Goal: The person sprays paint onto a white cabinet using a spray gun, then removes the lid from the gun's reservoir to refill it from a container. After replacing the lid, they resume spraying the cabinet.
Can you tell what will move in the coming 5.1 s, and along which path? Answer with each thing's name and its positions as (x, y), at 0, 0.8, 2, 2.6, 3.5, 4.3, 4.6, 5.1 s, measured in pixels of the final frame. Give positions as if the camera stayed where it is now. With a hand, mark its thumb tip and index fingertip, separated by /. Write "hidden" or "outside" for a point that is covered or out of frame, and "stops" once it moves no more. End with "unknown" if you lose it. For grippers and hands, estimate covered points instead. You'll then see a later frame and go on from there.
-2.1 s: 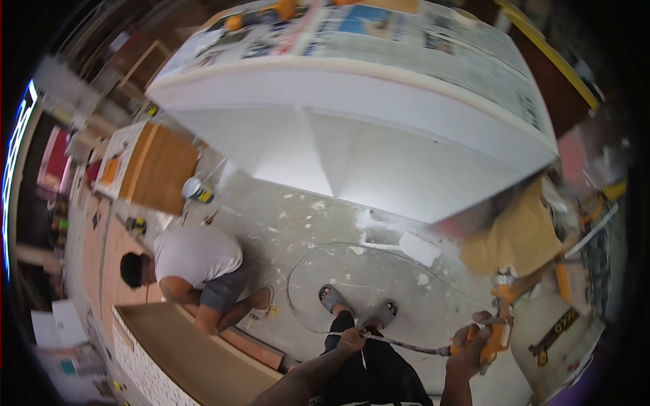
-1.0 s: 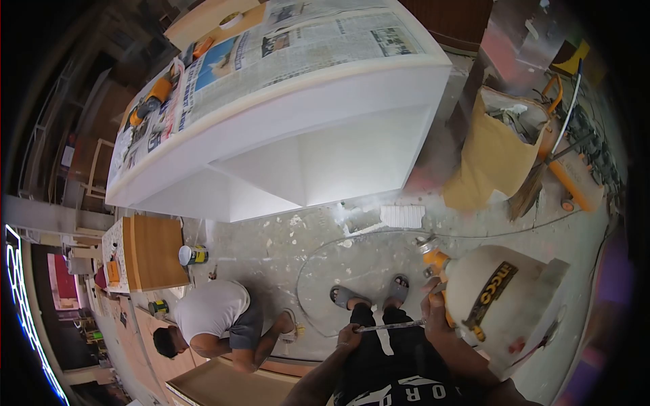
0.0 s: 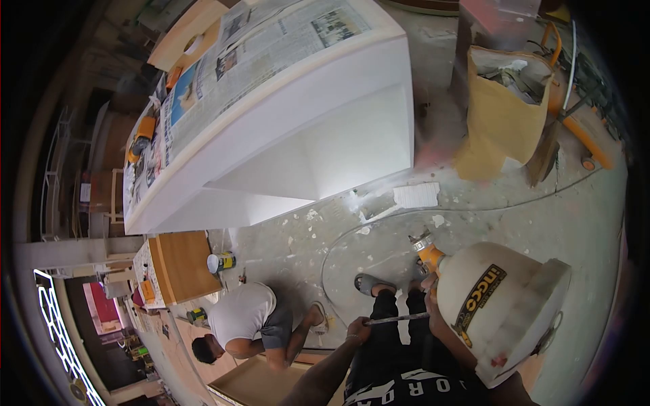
orange spray gun with white paint cup: (452, 279) (369, 287) (230, 278) (253, 273) (261, 277) (273, 279) (277, 279) (280, 277)
white cup lid with red marks: (530, 327) (449, 315) (235, 271) (251, 263) (258, 276) (268, 280) (271, 282) (274, 278)
gray air hose: (394, 319) (363, 328) (289, 323) (285, 304) (280, 286) (290, 287) (293, 287) (297, 290)
left hand: (371, 321)/(368, 317) (354, 327)/(352, 325) (310, 329)/(309, 325) (296, 315)/(302, 316) (297, 303)/(292, 298) unknown
right hand: (431, 287)/(426, 280) (424, 298)/(419, 290) (234, 292)/(236, 288) (259, 277)/(255, 276) (264, 279)/(262, 277) unknown

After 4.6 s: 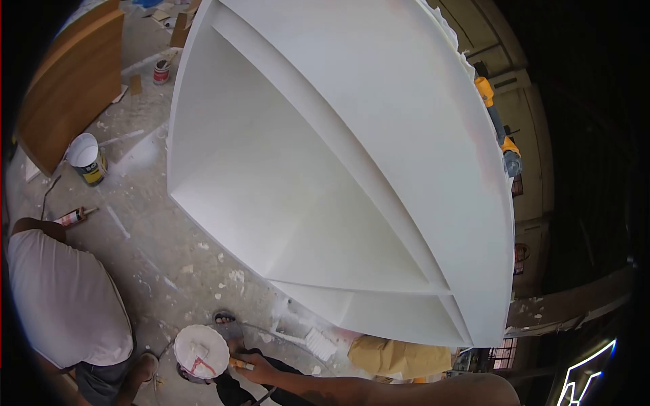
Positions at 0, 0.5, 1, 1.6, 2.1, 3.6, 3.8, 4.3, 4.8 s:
orange spray gun with white paint cup: (221, 359) (230, 360) (233, 357) (241, 352) (243, 355) (231, 363) (231, 362) (232, 362) (238, 357)
white cup lid with red marks: (201, 351) (209, 350) (213, 346) (225, 338) (226, 342) (211, 352) (212, 351) (213, 351) (220, 344)
right hand: (234, 365)/(228, 351) (242, 367)/(235, 352) (245, 366)/(239, 351) (248, 361)/(249, 358) (248, 364)/(248, 358) (237, 372)/(235, 360) (238, 372)/(234, 359) (238, 371)/(236, 358) (241, 367)/(239, 358)

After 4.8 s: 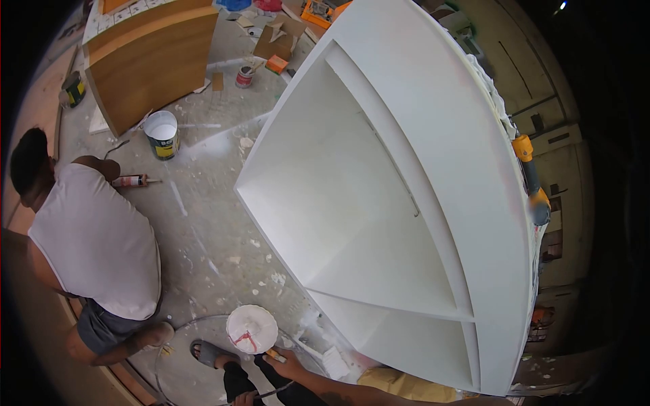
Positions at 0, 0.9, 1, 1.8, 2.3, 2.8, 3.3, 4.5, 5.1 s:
orange spray gun with white paint cup: (264, 345) (262, 342) (261, 343) (280, 344) (276, 357) outside outside outside (163, 358)
white cup lid with red marks: (252, 329) (251, 325) (249, 326) (281, 322) (272, 335) outside outside outside hidden
gray air hose: (278, 390) (275, 391) (274, 391) (256, 405) outside outside (343, 394) hidden hidden
left hand: outside/(255, 391) outside/(253, 392) outside/(252, 392) (181, 394)/(185, 358) (261, 404)/(250, 387) outside/(257, 404) outside outside outside/(184, 372)
right hand: (264, 355)/(265, 346) (262, 352)/(264, 342) (261, 353)/(263, 342) (272, 359)/(273, 353) (275, 370)/(278, 360) outside/(258, 404) outside (366, 357)/(360, 349) unknown

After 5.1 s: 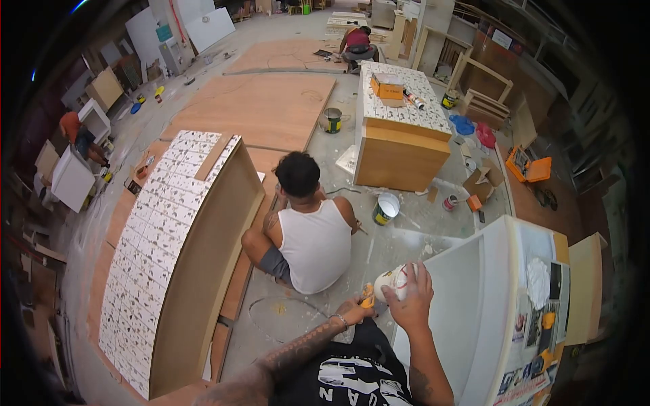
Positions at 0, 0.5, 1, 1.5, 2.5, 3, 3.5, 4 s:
orange spray gun with white paint cup: (378, 290) (401, 212) (396, 194) (385, 200) (375, 212) (374, 218) (376, 218) (384, 209)
white cup lid with red marks: (406, 281) (421, 185) (413, 162) (398, 171) (402, 190) (408, 206) (410, 213) (409, 213)
gray air hose: (254, 320) (330, 272) hidden hidden hidden hidden (369, 240) (370, 225)
left hand: (377, 309)/(370, 301) (402, 227)/(394, 222) (401, 202)/(396, 203) (391, 203)/(385, 204) (379, 214)/(375, 216) (377, 220)/(369, 222) (380, 219)/(371, 225) (383, 208)/(383, 215)
right hand: (388, 286)/(413, 260) (409, 188)/(417, 170) (411, 171)/(408, 153) (403, 179)/(394, 164) (399, 195)/(402, 183) (404, 208)/(411, 200) (406, 216)/(413, 208) (406, 216)/(412, 208)

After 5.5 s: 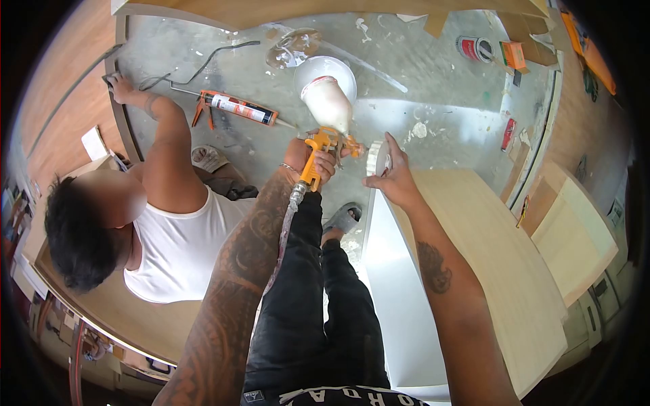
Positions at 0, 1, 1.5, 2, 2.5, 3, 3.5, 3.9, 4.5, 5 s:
orange spray gun with white paint cup: (328, 132) (337, 133) (343, 134) (345, 136) (344, 137) (340, 136) (344, 132) (342, 134) (344, 140) (344, 130)
white cup lid with red marks: (379, 160) (377, 166) (378, 167) (378, 166) (376, 174) (373, 173) (378, 174) (376, 173) (386, 170) (443, 131)
gray air hose: (280, 252) (288, 253) (289, 252) (291, 252) (296, 258) (295, 253) (293, 252) (296, 255) (295, 263) (296, 258)
left hand: (317, 125)/(350, 149) (326, 126)/(361, 150) (331, 129)/(367, 154) (331, 131)/(367, 155) (333, 131)/(368, 156) (329, 131)/(363, 156) (335, 129)/(363, 156) (332, 131)/(364, 155) (334, 136)/(365, 163) (334, 136)/(349, 153)
right hand: (366, 179)/(389, 133) (364, 187)/(388, 141) (368, 186)/(396, 141) (366, 186)/(393, 141) (366, 193)/(392, 148) (364, 194)/(388, 148) (368, 193)/(394, 150) (367, 192)/(392, 147) (373, 186)/(395, 150) (471, 137)/(440, 109)

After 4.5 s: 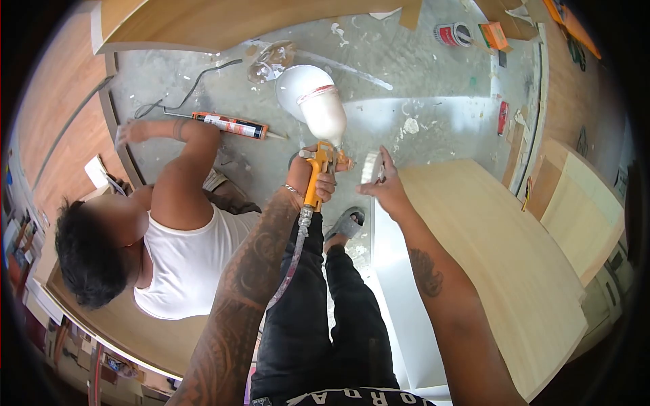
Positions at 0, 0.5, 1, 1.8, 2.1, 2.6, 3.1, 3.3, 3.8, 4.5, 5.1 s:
orange spray gun with white paint cup: (326, 144) (324, 134) (316, 155) (322, 133) (320, 133) (328, 144) (343, 144) (345, 146) (354, 158) (369, 170) (380, 163)
white cup lid with red marks: (373, 168) (419, 119) (396, 106) (390, 153) (390, 149) (396, 93) (380, 93) (390, 106) (417, 136) (439, 167) (427, 152)
gray air hose: (291, 269) (291, 263) (271, 276) (300, 271) (301, 263) (306, 283) (307, 255) hidden hidden hidden hidden
left hand: (316, 142)/(349, 163) (313, 142)/(333, 156) (303, 156)/(338, 176) (315, 132)/(347, 144) (313, 135)/(341, 143) (324, 151)/(341, 172) (342, 166)/(330, 163) (345, 172)/(330, 162) (356, 189)/(330, 165) (369, 200)/(345, 171) (370, 184)/(358, 163)
right hand: (361, 186)/(380, 147) (447, 121)/(413, 98) (414, 100)/(391, 87) (394, 145)/(389, 136) (392, 145)/(389, 134) (385, 102)/(399, 67) (388, 128)/(364, 55) (401, 153)/(369, 66) (401, 170)/(413, 99) (437, 158)/(447, 105) (417, 177)/(433, 118)

